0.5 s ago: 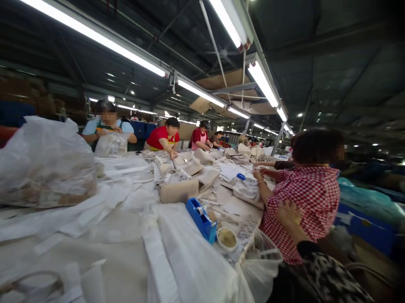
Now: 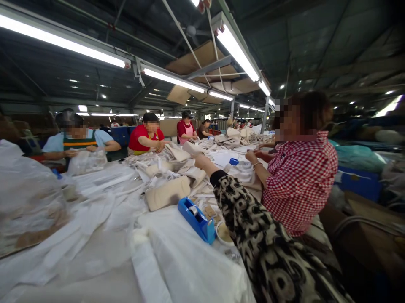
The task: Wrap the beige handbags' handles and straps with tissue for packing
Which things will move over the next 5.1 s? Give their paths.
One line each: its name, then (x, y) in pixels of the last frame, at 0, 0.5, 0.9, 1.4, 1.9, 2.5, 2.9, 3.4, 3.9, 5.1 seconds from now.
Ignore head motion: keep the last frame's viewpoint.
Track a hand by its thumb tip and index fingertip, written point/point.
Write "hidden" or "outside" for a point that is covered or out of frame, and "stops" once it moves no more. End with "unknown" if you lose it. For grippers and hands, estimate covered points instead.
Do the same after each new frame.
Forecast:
right hand: (195, 163)/(196, 160) (159, 218)/(151, 215) unknown

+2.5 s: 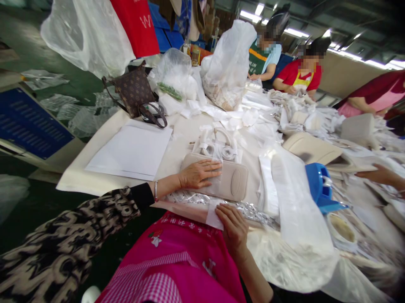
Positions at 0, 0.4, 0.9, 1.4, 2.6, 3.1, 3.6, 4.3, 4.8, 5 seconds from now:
beige handbag with wrapped handles: (215, 173) (216, 174) (214, 170) (214, 172) (206, 170) hidden hidden (220, 178) stops
translucent tissue band: (215, 198) (207, 200) (214, 180) (214, 178) (220, 170) hidden hidden (213, 180) stops
small piece of clear tape: hidden hidden hidden hidden hidden (349, 189) (346, 214) (213, 166) (210, 162) (209, 160)
left hand: (212, 185)/(222, 175) (212, 186)/(222, 174) (209, 184)/(221, 175) (210, 177)/(211, 175) (210, 175)/(226, 175) unknown
right hand: (226, 219)/(215, 211) (216, 223)/(203, 217) (220, 175)/(215, 175) (220, 165)/(217, 166) (363, 180)/(357, 181) (352, 188)/(353, 189) (349, 216)/(346, 219) (219, 166)/(217, 169) (214, 161)/(216, 162) (213, 160)/(215, 160)

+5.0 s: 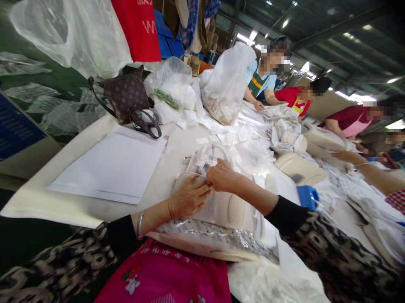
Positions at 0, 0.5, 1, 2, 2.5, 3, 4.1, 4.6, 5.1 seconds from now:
beige handbag with wrapped handles: (214, 199) (210, 199) (205, 200) (207, 196) (203, 195) (200, 195) (205, 187) stops
translucent tissue band: (209, 204) (207, 200) (209, 203) (211, 199) (208, 196) (206, 196) (205, 186) stops
brown hang tag with string: hidden hidden hidden hidden hidden hidden (374, 220) (337, 219) (359, 222)
left hand: (208, 207)/(214, 194) (209, 205)/(215, 194) (209, 204)/(216, 193) (218, 199)/(224, 184) (201, 170)/(206, 176) (201, 166)/(206, 169) unknown
right hand: (211, 182)/(213, 182) (212, 175)/(209, 168) (219, 183)/(212, 181) (235, 180)/(227, 161) (229, 182)/(215, 173) (224, 179)/(215, 175) (298, 198)/(296, 193) (344, 226)/(345, 228) (365, 215)/(363, 215)

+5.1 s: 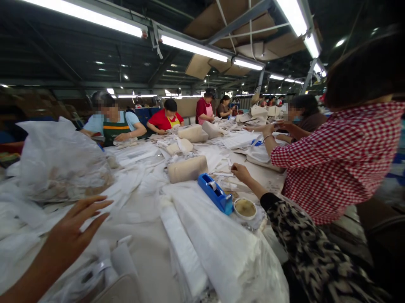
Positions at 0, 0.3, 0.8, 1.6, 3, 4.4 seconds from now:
brown hang tag with string: (229, 182) (208, 175) outside outside hidden (21, 293)
left hand: (113, 210)/(121, 200) (173, 186)/(174, 167) (143, 229)/(139, 236) outside (63, 278)/(61, 273) (33, 287)/(40, 264)
right hand: (230, 171)/(231, 171) (208, 162)/(208, 158) (141, 234)/(145, 196) (13, 291)/(37, 286) (70, 247)/(76, 251) (70, 268)/(68, 270)

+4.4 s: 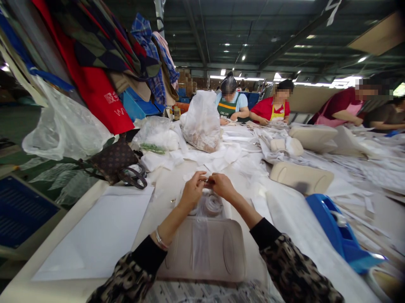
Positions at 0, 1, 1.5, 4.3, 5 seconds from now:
beige handbag with wrapped handles: (202, 240) (203, 241) (201, 240) (206, 235) (213, 243)
long white tissue strip: hidden hidden hidden (239, 155) (243, 225)
left hand: (204, 184)/(207, 175) (209, 184)/(216, 181) (238, 208)/(246, 209) (229, 230)/(227, 219) (233, 226)/(234, 219)
right hand: (209, 186)/(208, 186) (231, 182)/(230, 177) (236, 237)/(242, 231) (240, 163)/(243, 159) (256, 249)/(251, 230)

